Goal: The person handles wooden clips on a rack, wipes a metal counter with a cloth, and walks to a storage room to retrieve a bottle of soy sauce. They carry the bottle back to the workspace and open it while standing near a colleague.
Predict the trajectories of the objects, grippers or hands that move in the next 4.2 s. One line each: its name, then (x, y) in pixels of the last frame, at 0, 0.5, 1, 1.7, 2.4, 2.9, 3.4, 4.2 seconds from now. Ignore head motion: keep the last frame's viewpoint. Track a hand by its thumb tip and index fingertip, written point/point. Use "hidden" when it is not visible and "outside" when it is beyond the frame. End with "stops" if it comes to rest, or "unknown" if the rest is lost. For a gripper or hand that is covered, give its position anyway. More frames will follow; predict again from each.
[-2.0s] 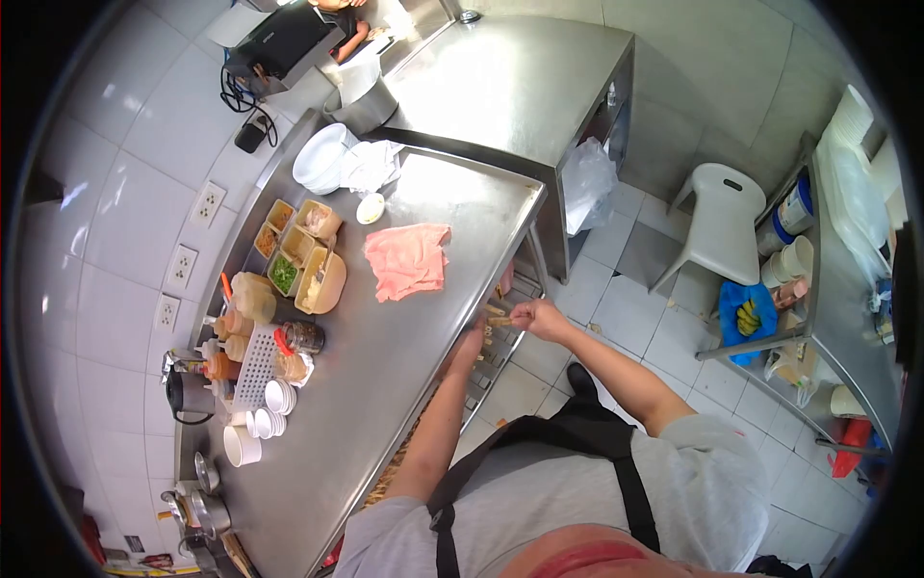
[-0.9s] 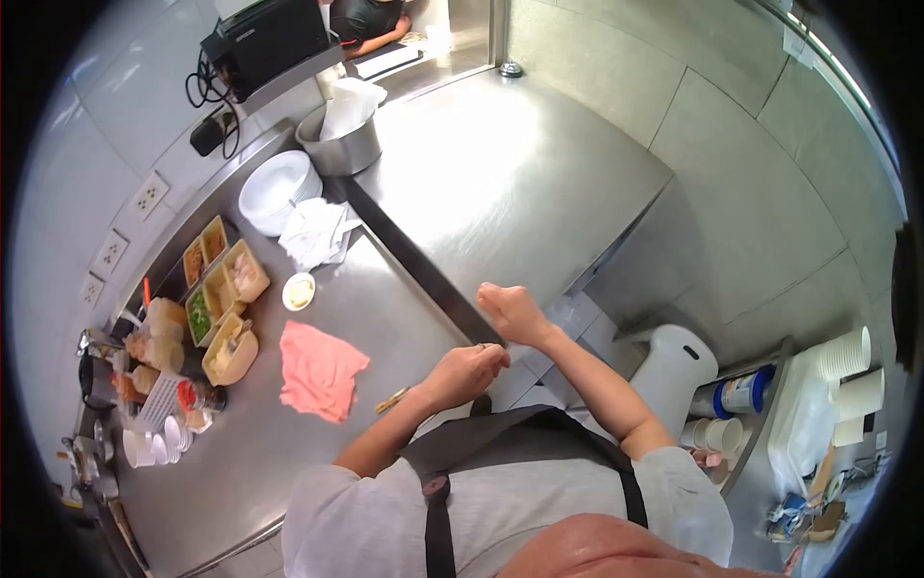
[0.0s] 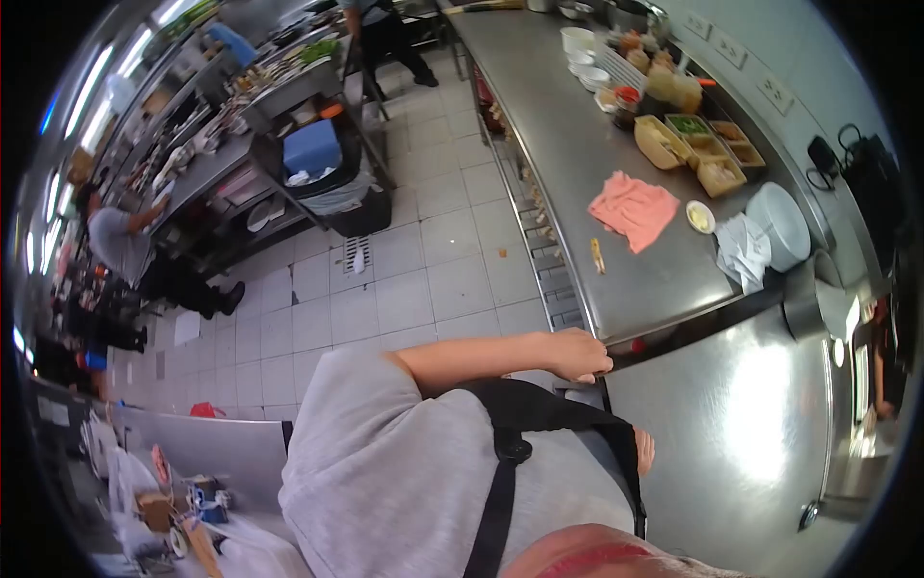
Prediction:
wooden clothespin: (596, 256) (596, 256) (596, 256) (596, 256) (598, 253) (475, 214) (476, 241) (500, 204)
left hand: (588, 379)/(594, 367) (490, 367)/(497, 348) (511, 348)/(540, 317) (542, 330)/(574, 306) (507, 242)/(524, 233) (468, 202)/(481, 198) (523, 176)/(529, 170) (519, 184)/(526, 185)
right hand: (629, 424)/(627, 425) (627, 415)/(647, 408) (632, 402)/(657, 399) (640, 397)/(658, 396) (604, 256)/(615, 249) (469, 214)/(462, 217) (465, 239)/(466, 240) (493, 206)/(492, 208)

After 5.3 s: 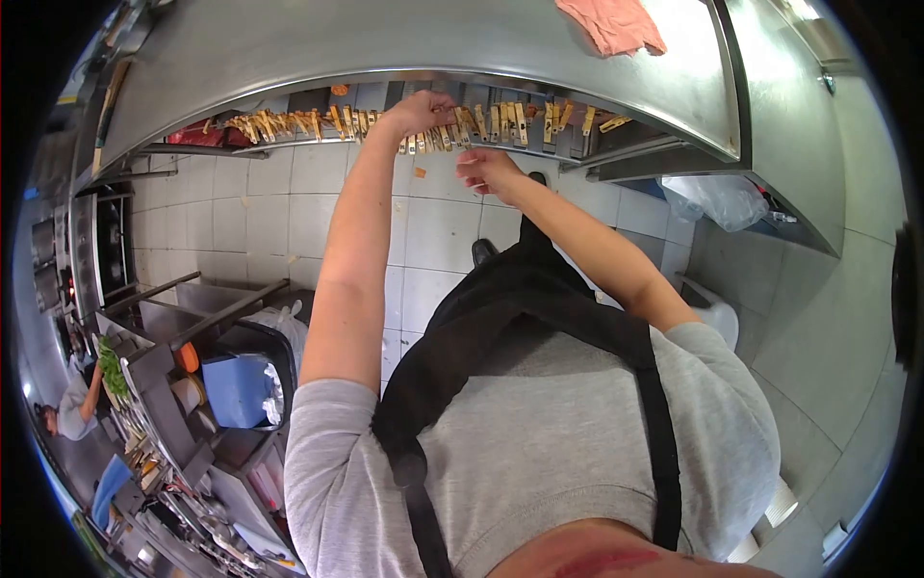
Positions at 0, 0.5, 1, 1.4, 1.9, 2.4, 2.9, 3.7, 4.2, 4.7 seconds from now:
wooden clothespin: (466, 142) (479, 168) (490, 192) (493, 164) (480, 142) (477, 132) (479, 128) hidden hidden hidden
pink cleaning cloth: (612, 23) (612, 23) (612, 23) (612, 23) (612, 23) (612, 23) (612, 23) (600, 2) (570, 17) outside
left hand: (450, 113)/(452, 103) (459, 125)/(457, 111) (466, 121)/(461, 100) (461, 113)/(455, 100) (469, 116)/(463, 102) (462, 111)/(462, 106) (468, 116)/(470, 103) (478, 167)/(481, 120) (389, 252)/(373, 213) (340, 153)/(334, 129)
right hand: (456, 167)/(459, 163) (444, 139)/(447, 139) (494, 200)/(494, 203) (507, 174)/(501, 174) (483, 155)/(477, 157) (478, 144)/(476, 146) (470, 151)/(471, 158) (621, 12)/(630, 4) outside outside

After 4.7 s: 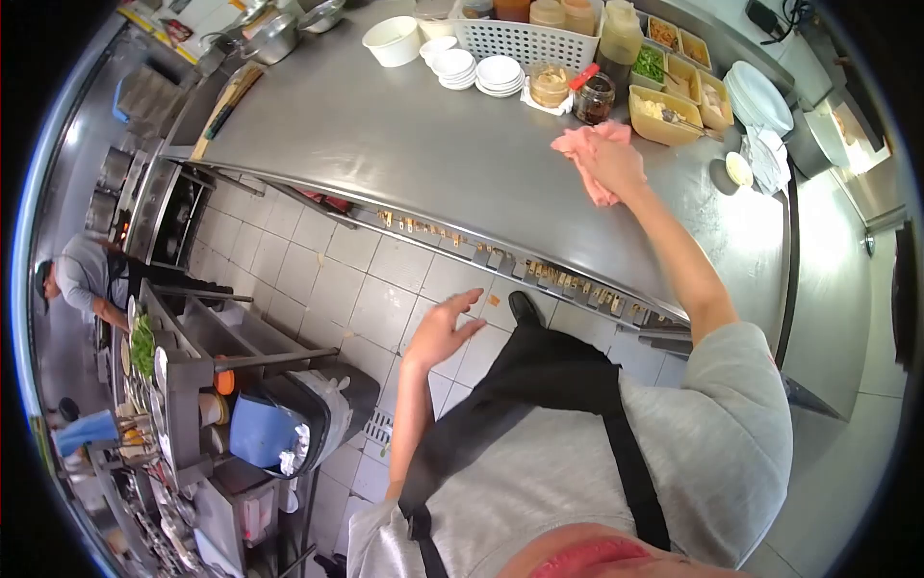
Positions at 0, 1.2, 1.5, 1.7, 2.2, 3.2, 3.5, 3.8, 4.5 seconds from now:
pink cleaning cloth: (595, 158) (495, 172) (497, 176) (499, 177) (500, 178) (498, 185) (506, 194) stops
left hand: (479, 317)/(479, 292) (459, 20)/(452, 13) (458, 23)/(450, 18) (397, 15)/(384, 9) (351, 48)/(347, 51) (488, 34)/(485, 12) (516, 20)/(507, 18) (523, 15)/(512, 9) (569, 10)/outside
right hand: (586, 151)/(588, 140) (474, 164)/(477, 162) (477, 162)/(479, 161) (482, 160)/(483, 158) (476, 155)/(478, 155) (485, 175)/(491, 166) (613, 227)/(615, 223) (678, 266)/(679, 268) (668, 268)/(674, 274)

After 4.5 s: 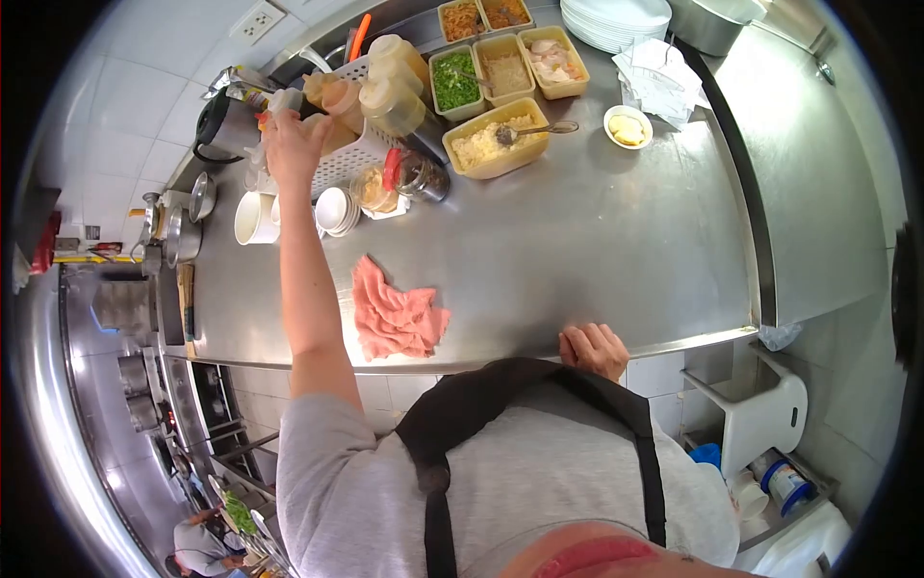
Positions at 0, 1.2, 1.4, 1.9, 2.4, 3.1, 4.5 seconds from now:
left hand: (329, 117)/(296, 110) (636, 319)/(630, 314) (643, 414)/(631, 401) (649, 569)/(644, 563) outside outside outside/(702, 574)
right hand: (568, 330)/(574, 336) (624, 396)/(627, 398) (594, 470)/(601, 465) (480, 515)/(477, 513) (539, 575)/(539, 573) outside outside

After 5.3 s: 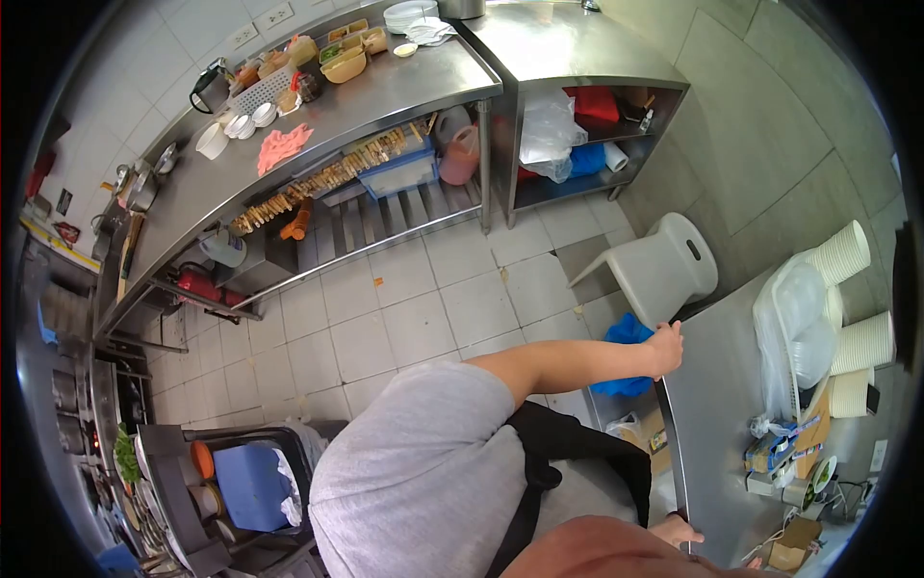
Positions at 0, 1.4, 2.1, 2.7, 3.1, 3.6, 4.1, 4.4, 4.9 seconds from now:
left hand: (654, 370)/(671, 345) (652, 364)/(670, 344) (660, 370)/(675, 347) (733, 419)/(727, 401) (787, 492)/(788, 486) outside outside unknown
right hand: (706, 527)/(696, 521) (704, 532)/(696, 519) (701, 538)/(682, 530) outside outside outside outside outside outside

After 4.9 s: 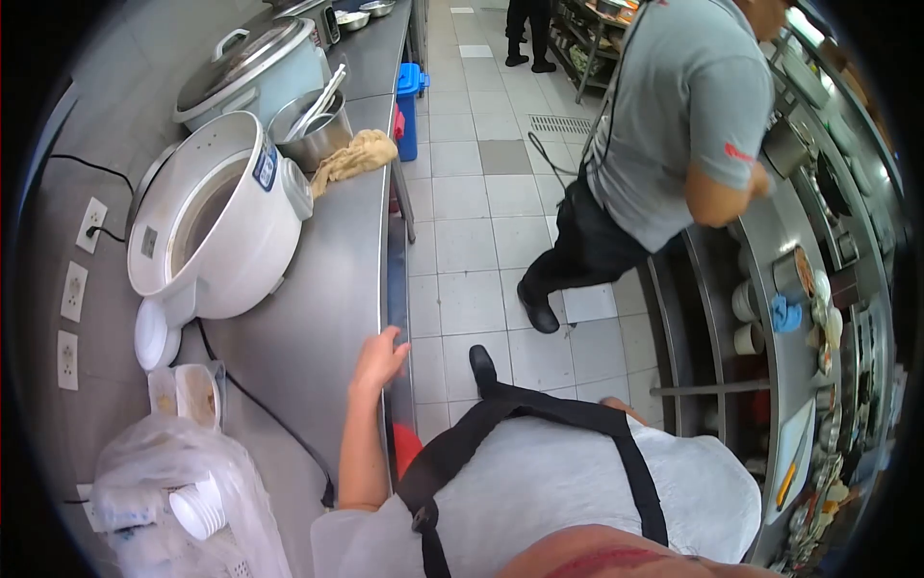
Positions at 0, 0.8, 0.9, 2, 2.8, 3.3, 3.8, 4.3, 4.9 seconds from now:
left hand: (408, 343)/(398, 331) (372, 278)/(377, 275) (369, 276)/(377, 271) (425, 61)/(428, 59) (437, 23)/(437, 20) outside outside outside (438, 8)/(437, 10)
right hand: (595, 408)/(595, 409) (475, 269)/(477, 270) (484, 269)/(488, 270) (486, 109)/(488, 112) (556, 139)/(556, 143) (525, 51)/(526, 53) (479, 15)/(479, 17) outside outside

